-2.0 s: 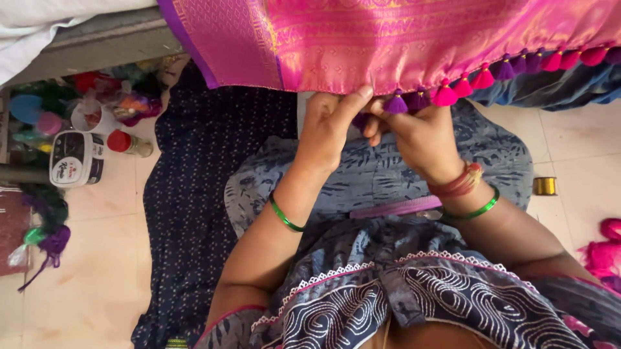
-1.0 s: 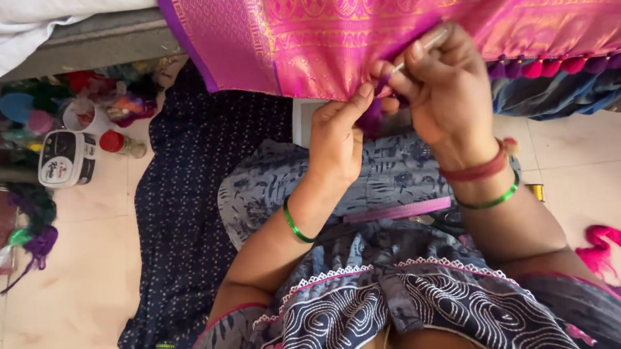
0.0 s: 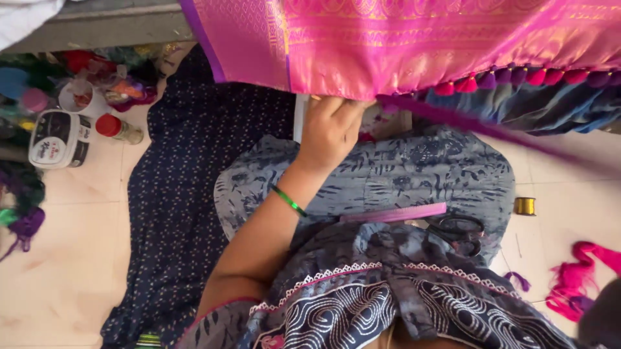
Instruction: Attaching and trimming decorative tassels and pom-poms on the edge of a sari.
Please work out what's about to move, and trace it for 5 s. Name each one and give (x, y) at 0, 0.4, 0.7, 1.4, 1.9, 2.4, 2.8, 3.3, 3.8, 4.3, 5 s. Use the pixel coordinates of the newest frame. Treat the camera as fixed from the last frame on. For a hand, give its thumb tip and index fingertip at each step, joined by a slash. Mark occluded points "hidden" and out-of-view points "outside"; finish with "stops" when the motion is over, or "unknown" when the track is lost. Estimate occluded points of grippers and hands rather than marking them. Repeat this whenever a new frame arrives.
pink sari with gold pattern and tassels: (383, 47) (378, 42) (389, 36) (401, 32) (388, 31) (384, 40) (384, 44) (370, 49) (365, 52) (367, 48) (368, 15)
purple silk thread bundle: (456, 121) (358, 132) (363, 131) (370, 132) (387, 138) (362, 136) (371, 132) (365, 113) (352, 146) (354, 127) (358, 106)
thin gold thread: hidden hidden hidden hidden hidden hidden hidden hidden hidden (361, 137) (364, 116)
left hand: (367, 103)/(372, 92) (366, 98)/(377, 100) (369, 94)/(373, 90) (375, 105)/(377, 98) (369, 104)/(380, 104) (372, 108)/(373, 103) (377, 107)/(382, 110) (357, 96)/(366, 98) (363, 101)/(376, 101) (362, 96)/(366, 103) (352, 101)/(355, 91)
right hand: (598, 232)/(583, 219) (371, 170)/(360, 164) (391, 73)/(383, 71) (391, 94)/(379, 99) (476, 105)/(471, 109) outside (475, 108)/(472, 106) (573, 175)/(551, 159) (364, 146)/(349, 119) (375, 139)/(374, 128) (338, 84)/(335, 79)

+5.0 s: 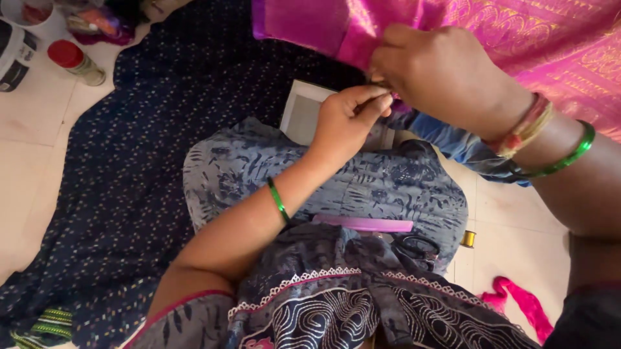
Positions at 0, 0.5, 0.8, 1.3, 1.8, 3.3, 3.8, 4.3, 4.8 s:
pink sari with gold pattern and tassels: (427, 24) (424, 43) (419, 52) (420, 50) (423, 46) (429, 54) (419, 50) (423, 50) (418, 54)
purple silk thread bundle: (390, 109) (374, 130) (364, 136) (371, 117) (363, 121) (384, 124) (376, 128) (383, 134) (384, 132)
thin gold thread: (398, 118) (404, 104) (400, 118) hidden hidden (391, 101) hidden hidden hidden
left hand: (387, 101)/(390, 93) (389, 107)/(393, 105) (385, 111)/(388, 104) (387, 114)/(384, 107) (386, 113)/(383, 105) (384, 106)/(378, 101) (394, 119)/(388, 116) (388, 119)/(386, 113) (384, 115)/(381, 112)
right hand: (388, 81)/(387, 75) (405, 103)/(410, 89) (423, 127)/(416, 124) (400, 85)/(400, 80) (411, 113)/(399, 107) (404, 106)/(401, 106) (399, 102)/(403, 100) (414, 110)/(408, 94) (406, 114)/(405, 104)

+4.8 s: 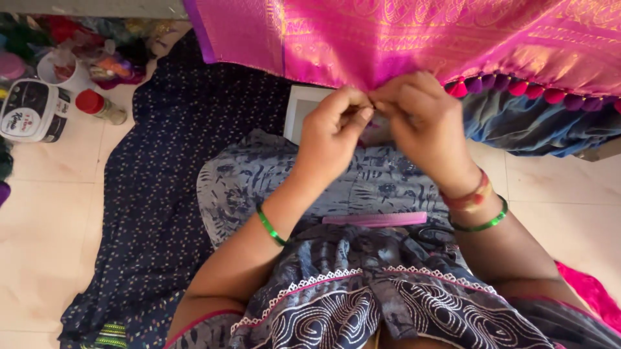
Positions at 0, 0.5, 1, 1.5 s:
left hand: (365, 108)/(361, 105) (373, 126)/(372, 121) (353, 103)/(361, 88) (352, 87)/(346, 91)
right hand: (383, 105)/(379, 96) (386, 96)/(391, 92) (395, 98)/(395, 97) (405, 109)/(381, 99)

